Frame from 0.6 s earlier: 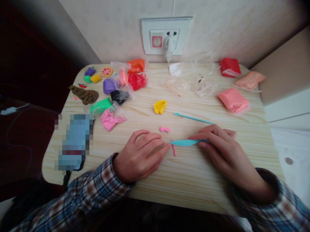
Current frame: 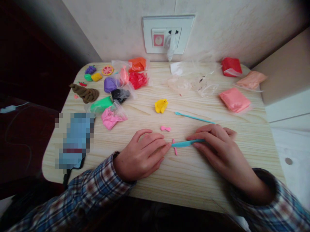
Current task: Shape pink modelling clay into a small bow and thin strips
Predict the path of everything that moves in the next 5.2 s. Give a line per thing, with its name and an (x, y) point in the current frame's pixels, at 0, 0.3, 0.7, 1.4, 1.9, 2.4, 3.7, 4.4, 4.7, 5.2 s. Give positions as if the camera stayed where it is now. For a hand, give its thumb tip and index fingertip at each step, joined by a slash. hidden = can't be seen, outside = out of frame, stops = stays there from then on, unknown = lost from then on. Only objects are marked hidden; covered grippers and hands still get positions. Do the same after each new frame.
teal plastic clay knife: (186, 144) (185, 144) (183, 145) (180, 145) (182, 144) (181, 142) (179, 148) (181, 150) (180, 152) (180, 154)
left hand: (162, 154)/(172, 147) (163, 153)/(172, 147) (162, 153)/(172, 146) (160, 153)/(172, 147) (160, 153)/(173, 147) (160, 152)/(171, 145) (163, 156)/(173, 152) (165, 158)/(174, 154) (166, 158)/(174, 155) (166, 161)/(174, 158)
right hand: (195, 144)/(188, 140) (192, 146)/(184, 141) (187, 148)/(179, 143) (184, 147)/(181, 146) (184, 147)/(180, 144) (183, 145)/(180, 143) (185, 149)/(180, 149) (185, 151)/(181, 151) (186, 153)/(182, 154) (186, 155)/(182, 155)

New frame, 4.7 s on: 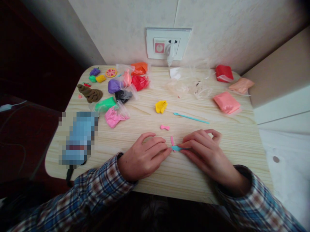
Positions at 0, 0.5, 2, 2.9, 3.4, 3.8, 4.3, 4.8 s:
teal plastic clay knife: (178, 149) (178, 151) (180, 145) (178, 144) (178, 144) (177, 143) (177, 140) (177, 138)
left hand: (165, 154)/(173, 152) (165, 156)/(173, 154) (165, 154)/(175, 151) (164, 154)/(175, 150) (164, 154)/(175, 150) (164, 154)/(176, 149) (161, 153)/(175, 146) (160, 150)/(172, 144)
right hand: (184, 150)/(180, 150) (183, 152)/(180, 151) (188, 147)/(182, 144) (187, 148)/(179, 147) (186, 148)/(179, 145) (185, 146)/(178, 145) (184, 144)/(178, 142) (184, 142)/(177, 139)

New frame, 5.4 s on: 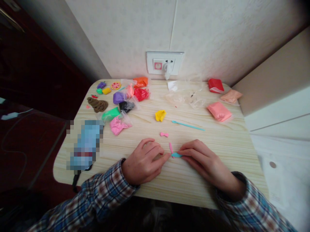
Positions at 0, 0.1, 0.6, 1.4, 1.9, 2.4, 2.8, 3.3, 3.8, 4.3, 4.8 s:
teal plastic clay knife: (177, 155) (177, 155) (177, 156) (176, 155) (175, 150) (185, 146) (182, 146) (179, 148) (189, 140) (209, 143) (204, 142)
left hand: (161, 161)/(171, 155) (160, 161)/(171, 155) (160, 162)/(173, 153) (159, 157)/(166, 152) (158, 157)/(166, 152) (164, 163)/(175, 156) (166, 164)/(174, 157) (166, 165)/(175, 155) (162, 155)/(168, 148) (157, 149)/(164, 147) (156, 152)/(164, 150)
right hand: (185, 158)/(178, 156) (185, 158)/(178, 156) (184, 159)/(178, 157) (183, 157)/(177, 155) (180, 152)/(174, 151) (190, 148)/(184, 145) (187, 148)/(181, 145) (185, 150)/(178, 149) (190, 144)/(185, 139) (174, 151)/(175, 152) (179, 150)/(178, 153)

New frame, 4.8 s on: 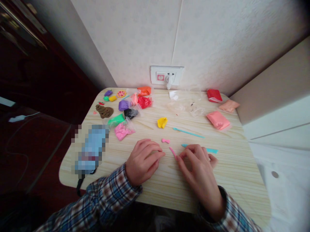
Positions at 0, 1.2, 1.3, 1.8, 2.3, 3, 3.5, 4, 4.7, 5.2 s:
teal plastic clay knife: (204, 150) (190, 148) (190, 150) (186, 155) (180, 156) (179, 155) (177, 155) (175, 153) (189, 155) (185, 164)
left hand: (158, 157)/(165, 156) (164, 165)/(175, 158) (164, 165)/(175, 158) (164, 161)/(173, 156) (161, 159)/(171, 150) (164, 158)/(172, 151) (164, 158)/(172, 151) (164, 159)/(171, 150) (162, 158)/(171, 150) (168, 167)/(178, 160)
right hand: (180, 156)/(179, 159) (192, 150)/(191, 149) (192, 152)/(191, 151) (188, 158)/(186, 159) (180, 159)/(180, 160) (179, 160)/(179, 162) (179, 160)/(180, 168) (177, 158)/(179, 166) (190, 161)/(190, 163) (187, 170)/(186, 176)

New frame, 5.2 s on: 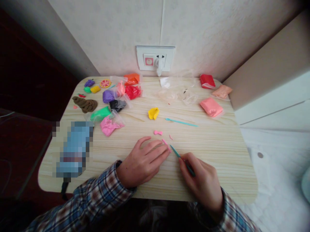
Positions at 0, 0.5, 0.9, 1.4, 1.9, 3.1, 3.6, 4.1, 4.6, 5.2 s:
teal plastic clay knife: (178, 155) (176, 154) (175, 154) (174, 153) (174, 153) (174, 148) (172, 148) (174, 146) (184, 140) (193, 138)
left hand: (161, 160)/(172, 152) (161, 161)/(171, 153) (161, 161)/(172, 153) (161, 161)/(171, 153) (162, 160)/(171, 153) (159, 155)/(167, 148) (160, 155)/(167, 148) (158, 154)/(165, 147) (159, 153)/(166, 147) (174, 136)/(171, 138)
right hand: (181, 161)/(180, 167) (178, 159)/(178, 165) (179, 159)/(177, 164) (177, 159)/(176, 163) (177, 159)/(176, 165) (176, 152)/(176, 157) (176, 152)/(175, 158) (176, 150)/(176, 154) (185, 144)/(185, 147) (193, 142)/(194, 145)

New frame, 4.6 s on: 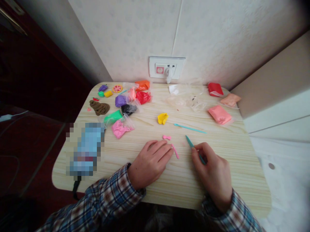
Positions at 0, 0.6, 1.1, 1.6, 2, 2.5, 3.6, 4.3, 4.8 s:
teal plastic clay knife: (192, 146) (201, 145) (207, 143) (207, 141) (208, 142) (198, 145) (159, 153) (162, 154) (184, 153)
tiny pink clay scrap: (180, 142) (180, 142) (180, 142) hidden hidden hidden (151, 143) (153, 146) (153, 146)
left hand: (168, 158)/(175, 151) (183, 141)/(180, 144) (146, 130)/(145, 134) (152, 146)/(154, 145) (151, 142)/(154, 143) (147, 140)/(149, 141) (150, 142)/(151, 144) (133, 132)/(135, 133) (132, 132)/(133, 134)
right hand: (194, 150)/(193, 153) (203, 148)/(203, 152) (210, 148)/(210, 152) (208, 148)/(209, 150) (209, 148)/(210, 150) (200, 153)/(200, 154) (164, 155)/(161, 160) (166, 157)/(164, 161) (188, 160)/(186, 161)

